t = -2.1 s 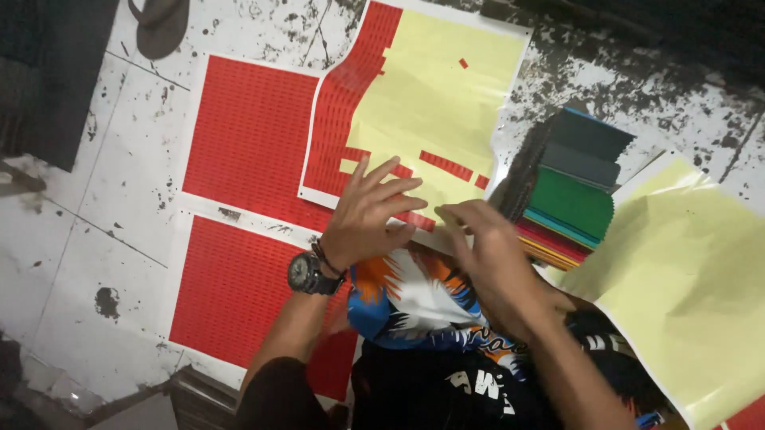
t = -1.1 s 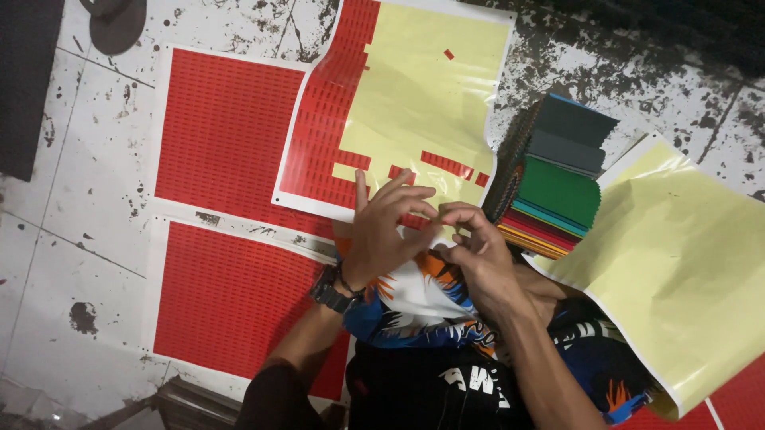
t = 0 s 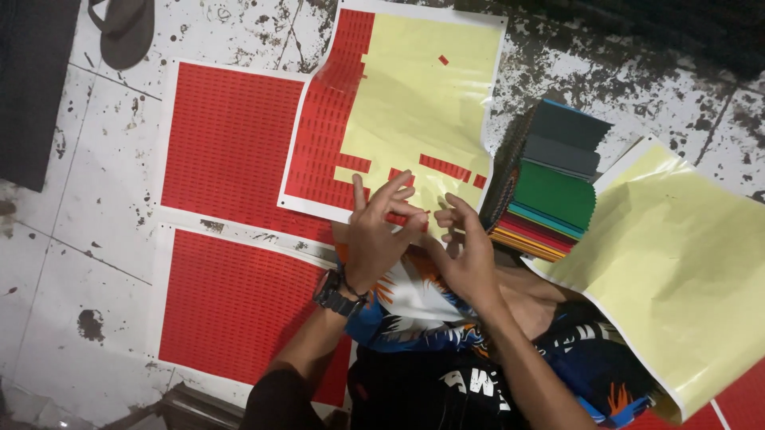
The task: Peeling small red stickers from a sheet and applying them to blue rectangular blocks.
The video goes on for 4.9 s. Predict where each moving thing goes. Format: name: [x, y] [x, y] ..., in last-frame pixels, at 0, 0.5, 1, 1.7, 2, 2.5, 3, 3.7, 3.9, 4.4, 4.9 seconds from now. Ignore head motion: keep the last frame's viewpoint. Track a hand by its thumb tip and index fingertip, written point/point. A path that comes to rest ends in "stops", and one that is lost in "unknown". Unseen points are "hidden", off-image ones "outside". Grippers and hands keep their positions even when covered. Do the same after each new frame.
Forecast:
small red sticker: hidden hidden hidden hidden hidden hidden [432, 167] [394, 138] [408, 141] [420, 152] [454, 112]
small red sticker: hidden hidden hidden [398, 156] [399, 153] [374, 150] [400, 145] [413, 150] [405, 145] [389, 133] [479, 126]
small red sticker: hidden hidden hidden hidden hidden hidden hidden hidden hidden [358, 137] [495, 152]
left hand: [427, 216]/[409, 172] [416, 232]/[431, 178] [433, 236]/[418, 178] [414, 224]/[422, 172] [419, 223]/[424, 173] [410, 207]/[394, 169] [417, 216]/[427, 171] [406, 183]/[386, 144] [421, 197]/[406, 148] [411, 217]/[419, 153] [408, 162]/[425, 123]
right hand: [423, 239]/[449, 198] [426, 233]/[432, 223] [428, 248]/[435, 229] [421, 232]/[426, 218] [424, 233]/[420, 232] [417, 236]/[430, 208] [421, 229]/[427, 220] [425, 231]/[453, 196] [401, 238]/[413, 217] [417, 224]/[422, 226] [428, 251]/[439, 247]

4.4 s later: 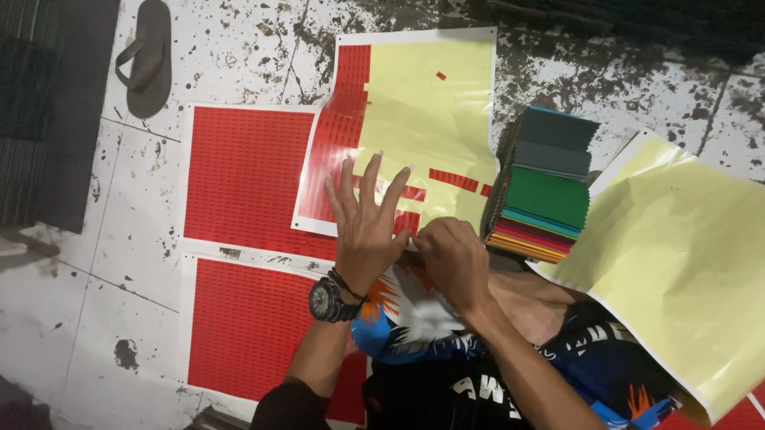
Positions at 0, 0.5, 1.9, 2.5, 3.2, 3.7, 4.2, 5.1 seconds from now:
small red sticker: hidden [420, 238] [547, 144] [536, 122] [534, 122] [533, 122] hidden hidden
small red sticker: hidden [412, 136] [550, 101] hidden hidden [520, 94] [529, 103] [533, 123]
small red sticker: [410, 167] [431, 129] hidden hidden hidden hidden hidden hidden
small red sticker: [379, 153] [456, 139] hidden hidden hidden hidden hidden hidden
small red sticker: [350, 159] [474, 162] hidden [462, 93] [459, 92] hidden hidden hidden
left hand: [409, 229]/[407, 169] [392, 178]/[408, 141] [537, 111]/[545, 140] [520, 131]/[520, 128] [516, 140]/[533, 123] [507, 125]/[521, 97] [511, 118]/[530, 93] [520, 133]/[521, 123]
right hand: [416, 236]/[422, 237] [421, 260]/[432, 256] [564, 148]/[557, 147] [545, 128]/[542, 132] [555, 125]/[556, 118] [554, 126]/[560, 114] [552, 139]/[556, 145] [546, 129]/[544, 136]

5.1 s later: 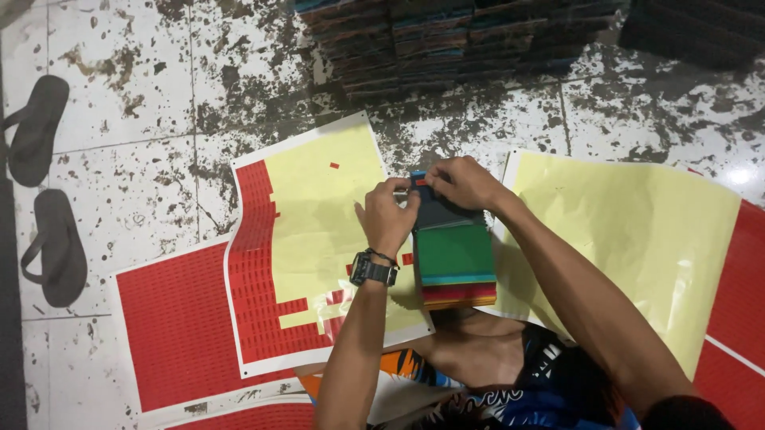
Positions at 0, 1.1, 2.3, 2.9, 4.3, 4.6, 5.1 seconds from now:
left hand: [414, 195]/[411, 186] [390, 185]/[390, 161] [410, 197]/[416, 189] [392, 192]/[399, 175] [414, 200]/[409, 196] [414, 202]/[409, 196] [417, 204]/[422, 191]
right hand: [433, 183]/[435, 188] [437, 206]/[431, 193] [425, 189]/[434, 193] [431, 181]/[437, 177] [424, 184]/[431, 192] [430, 186]/[435, 191] [435, 191]/[438, 178]

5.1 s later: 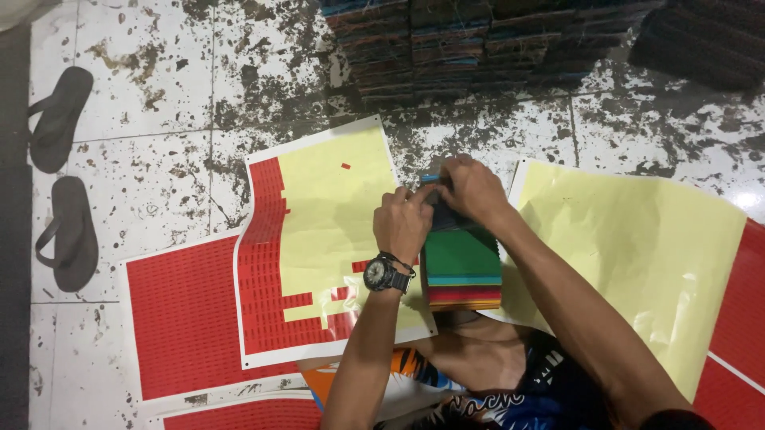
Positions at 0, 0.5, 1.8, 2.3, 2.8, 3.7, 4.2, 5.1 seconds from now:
left hand: [424, 204]/[430, 192] [416, 196]/[412, 182] [421, 203]/[416, 196] [423, 204]/[430, 191] [424, 204]/[433, 190] [405, 181]/[406, 167] [422, 157]/[440, 151] [425, 204]/[418, 193]
right hand: [442, 193]/[445, 180] [446, 192]/[442, 181] [438, 191]/[444, 193] [439, 189]/[445, 177] [440, 183]/[444, 180] [446, 200]/[444, 186] [435, 213]/[431, 210] [436, 187]/[443, 190]

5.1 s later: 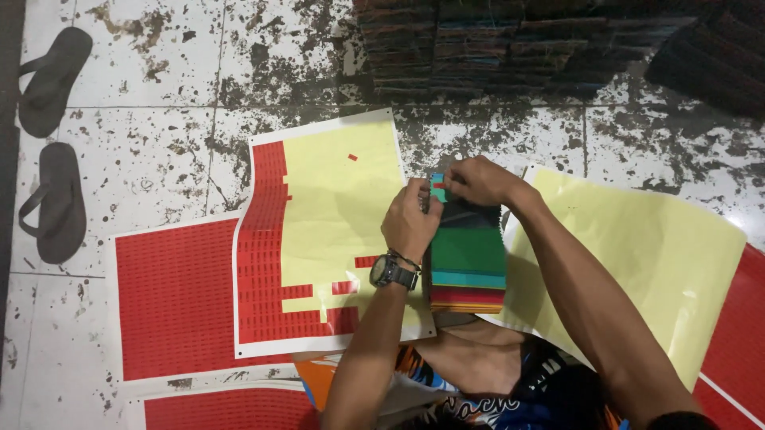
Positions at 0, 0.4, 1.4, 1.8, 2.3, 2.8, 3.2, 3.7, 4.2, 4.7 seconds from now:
left hand: [435, 202]/[429, 191] [434, 201]/[432, 185] [434, 198]/[442, 178] [447, 200]/[450, 197] [423, 180]/[436, 175] [430, 220]/[437, 171] [439, 197]/[434, 171] stops
right hand: [446, 187]/[453, 190] [447, 191]/[451, 191] [461, 205]/[459, 190] [471, 219]/[460, 200] [472, 212]/[443, 159] [474, 214]/[443, 163] [466, 210]/[446, 165] [466, 210]/[449, 201] [451, 212]/[442, 207] [467, 223]/[446, 195]

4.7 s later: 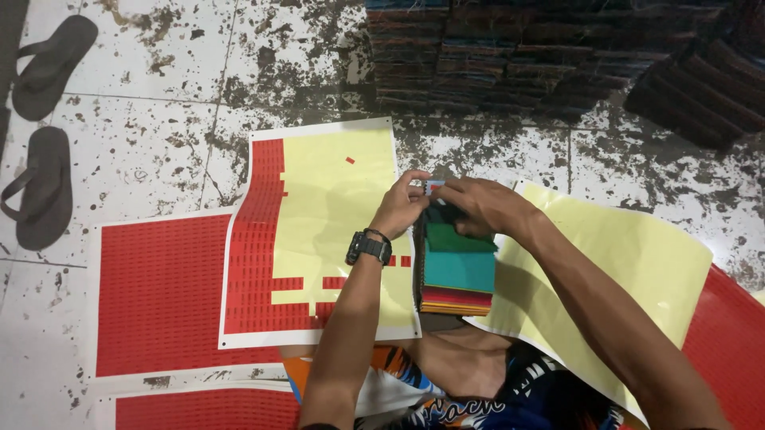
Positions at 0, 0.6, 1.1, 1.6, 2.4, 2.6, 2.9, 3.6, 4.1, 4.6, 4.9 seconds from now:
left hand: [430, 202]/[432, 178] [439, 205]/[429, 174] [437, 208]/[431, 171] [451, 219]/[449, 204] [441, 254]/[447, 247] [440, 256]/[446, 248] [439, 250]/[446, 244] [417, 206]/[432, 175] [441, 182]/[435, 167] [421, 182]/[423, 162] [448, 228]/[420, 186]
right hand: [460, 228]/[442, 200] [454, 232]/[450, 203] [454, 211]/[445, 175] [470, 227]/[463, 201] [454, 299]/[455, 302] [463, 299]/[457, 294] [466, 307]/[459, 302] [488, 214]/[467, 194] [477, 200]/[516, 165] [465, 207]/[466, 191] [470, 202]/[475, 195]

